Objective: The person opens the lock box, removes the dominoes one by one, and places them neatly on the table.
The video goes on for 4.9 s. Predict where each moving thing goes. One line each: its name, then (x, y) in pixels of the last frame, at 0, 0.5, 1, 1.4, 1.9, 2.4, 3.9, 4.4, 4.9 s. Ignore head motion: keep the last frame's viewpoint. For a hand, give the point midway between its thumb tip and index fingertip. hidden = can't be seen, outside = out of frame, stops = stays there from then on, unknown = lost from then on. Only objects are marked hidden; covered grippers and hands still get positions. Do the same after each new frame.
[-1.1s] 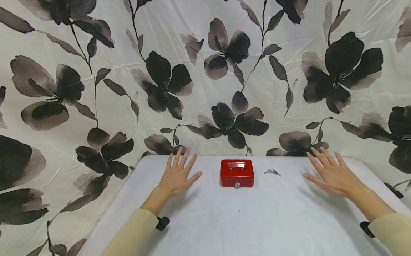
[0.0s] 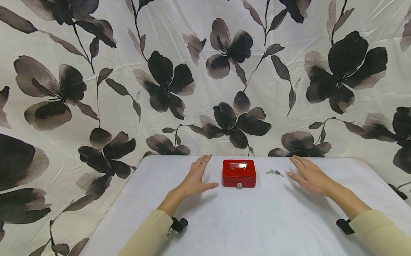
left hand: (209, 169) (212, 170) (215, 171) (216, 171) (219, 172) (220, 172) stops
right hand: (282, 165) (276, 167) (272, 168) (267, 169) stops

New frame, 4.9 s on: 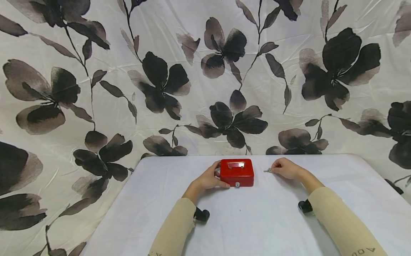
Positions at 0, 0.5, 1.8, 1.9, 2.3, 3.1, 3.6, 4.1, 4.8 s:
small silver keys on a ring: (269, 171) (271, 168) (272, 168) (272, 168) (271, 168) (264, 173) (258, 178) (253, 180) (247, 180)
right hand: (265, 170) (266, 167) (267, 167) (267, 167) (266, 168) (259, 173) (253, 177) (248, 180) (243, 179)

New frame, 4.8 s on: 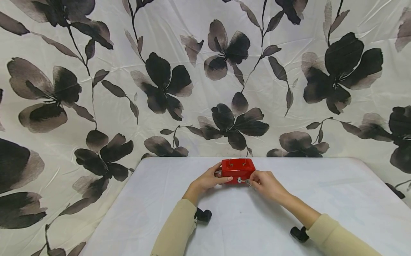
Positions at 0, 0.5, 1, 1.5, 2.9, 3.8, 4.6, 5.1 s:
small silver keys on a ring: (248, 182) (246, 182) (246, 182) (244, 183) (243, 187) stops
right hand: (244, 182) (243, 181) (242, 183) (241, 183) (237, 186) (234, 185) stops

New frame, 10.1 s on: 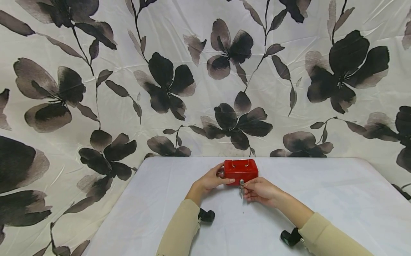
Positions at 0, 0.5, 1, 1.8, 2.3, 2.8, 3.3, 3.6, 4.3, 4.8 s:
right hand: (236, 186) (236, 187) (239, 188) (248, 186) (253, 177) (249, 171) (246, 170) stops

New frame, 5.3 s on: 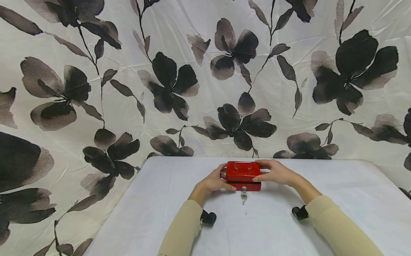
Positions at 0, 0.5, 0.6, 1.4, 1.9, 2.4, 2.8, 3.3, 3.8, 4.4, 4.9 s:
right hand: (247, 168) (248, 167) (248, 166) (248, 161) (248, 158) (247, 153) (248, 150) stops

